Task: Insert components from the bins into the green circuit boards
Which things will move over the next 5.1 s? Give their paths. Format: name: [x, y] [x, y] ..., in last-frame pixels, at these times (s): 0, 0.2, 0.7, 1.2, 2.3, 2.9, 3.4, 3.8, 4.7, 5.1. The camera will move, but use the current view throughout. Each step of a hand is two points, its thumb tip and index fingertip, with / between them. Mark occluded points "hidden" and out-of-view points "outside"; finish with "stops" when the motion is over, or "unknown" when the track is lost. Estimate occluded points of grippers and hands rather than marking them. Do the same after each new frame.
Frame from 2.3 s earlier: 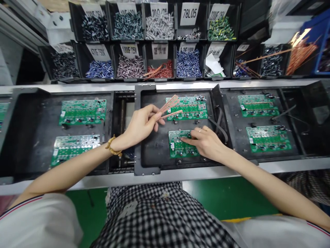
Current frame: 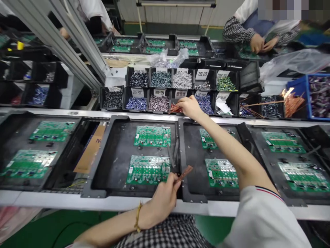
bundle of long copper strips: [183, 174] [191, 176] [134, 141] [132, 124] [136, 117] [140, 127] [139, 127] [139, 128] [139, 135] [147, 149]
left hand: [177, 182]/[178, 186] [183, 183]/[186, 186] [135, 151]/[134, 155] [130, 128]/[132, 131] [134, 125]/[136, 127] [135, 130]/[136, 136] [134, 130]/[136, 133] [135, 131]/[136, 134] [134, 140]/[141, 138] [140, 150]/[143, 152]
right hand: [182, 106]/[178, 109] [178, 107]/[174, 110] [176, 93]/[172, 91] [159, 132]/[151, 133] [154, 136]/[153, 139] [163, 140]/[154, 139] [163, 140]/[153, 140] [161, 141]/[154, 139] [158, 165]/[150, 164] [153, 161]/[149, 157]

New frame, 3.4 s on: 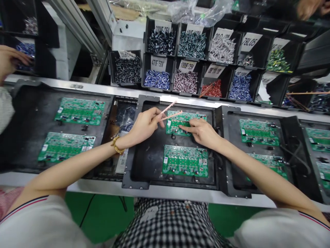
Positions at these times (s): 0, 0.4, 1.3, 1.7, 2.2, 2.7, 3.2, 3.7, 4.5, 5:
bundle of long copper strips: [168, 112] [168, 114] [170, 123] [181, 141] hidden hidden hidden hidden hidden hidden
handful of pink-brown capacitors: hidden hidden hidden hidden hidden [189, 72] [196, 73] [205, 153] [192, 163] [191, 162]
left hand: [163, 116]/[164, 120] [163, 118]/[164, 121] [164, 129]/[169, 126] [173, 142]/[175, 143] [186, 86]/[190, 87] [198, 72]/[195, 73] [209, 65]/[205, 73] [216, 146]/[213, 153] [202, 165]/[202, 167] [198, 157]/[199, 166]
right hand: [192, 129]/[178, 127] [190, 130]/[179, 127] [188, 157]/[177, 155] [188, 155]/[182, 149] [191, 168]/[179, 165] [188, 169]/[180, 164] [213, 187]/[214, 188] [222, 174]/[221, 178] [209, 152]/[206, 154] [208, 152]/[205, 155]

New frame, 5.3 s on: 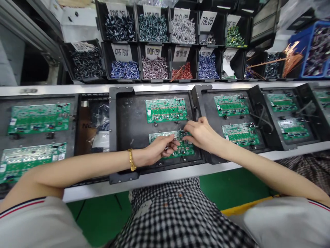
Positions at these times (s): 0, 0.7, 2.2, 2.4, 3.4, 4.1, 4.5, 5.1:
handful of pink-brown capacitors: [169, 146] [170, 146] [175, 122] [170, 117] [166, 108] hidden hidden hidden
left hand: [175, 135]/[177, 146] [177, 141]/[181, 145] [178, 114]/[178, 120] [172, 110]/[178, 112] [171, 100]/[175, 107] [200, 64]/[201, 68] [209, 66]/[209, 71] [207, 36]/[217, 37]
right hand: [184, 134]/[184, 135] [185, 133]/[184, 134] [180, 114]/[179, 118] [183, 97]/[178, 101] [179, 98]/[178, 101] [179, 97]/[180, 100] [177, 98]/[174, 98] [179, 97]/[180, 100]

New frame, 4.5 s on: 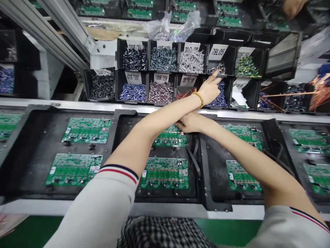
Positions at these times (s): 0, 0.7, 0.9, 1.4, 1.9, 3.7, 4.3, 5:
few small black 78L05 regulators: [217, 70] [217, 70] [179, 116] [169, 133] [169, 137] hidden hidden hidden
handful of black capacitors: hidden hidden hidden hidden hidden hidden [158, 128] [160, 166]
left hand: [216, 94]/[215, 99] [212, 72]/[222, 73] [181, 109]/[187, 111] [169, 130]/[171, 136] [169, 133]/[173, 134] unknown
right hand: [178, 124]/[175, 123] [180, 124]/[180, 126] [179, 124]/[178, 126] [172, 131]/[171, 133] [184, 121]/[183, 124] [187, 157]/[186, 160] [184, 158]/[184, 161] [188, 167]/[187, 167]

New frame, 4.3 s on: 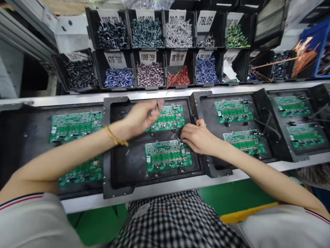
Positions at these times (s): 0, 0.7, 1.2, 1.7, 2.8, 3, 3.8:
handful of black capacitors: [154, 110] [162, 148] [162, 155] [152, 164] [130, 149] [138, 141] hidden
left hand: [155, 99]/[161, 99] [169, 141]/[177, 142] [169, 146]/[173, 149] [158, 148]/[159, 164] [125, 131]/[143, 135] [131, 124]/[146, 130] [145, 130]/[151, 137]
right hand: [184, 137]/[184, 140] [189, 144]/[188, 144] [189, 145]/[188, 144] [160, 159]/[158, 158] [144, 160]/[150, 158] [136, 142]/[137, 141] [146, 123]/[147, 125]

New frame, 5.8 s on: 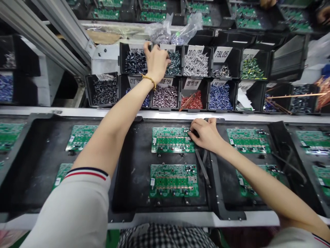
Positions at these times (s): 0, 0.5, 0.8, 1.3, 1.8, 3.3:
handful of dark green capacitors: hidden [168, 61] [165, 57] [182, 129] [184, 137] [205, 148]
left hand: [170, 54]/[172, 53] [178, 60]/[171, 60] [173, 54]/[171, 58] [184, 120]/[185, 127] [186, 139]/[184, 148] [207, 142]/[213, 142]
right hand: [191, 132]/[192, 133] [189, 134]/[192, 133] [189, 133]/[191, 133] [193, 130]/[193, 132] [188, 138]/[185, 138] [216, 132]/[213, 133]

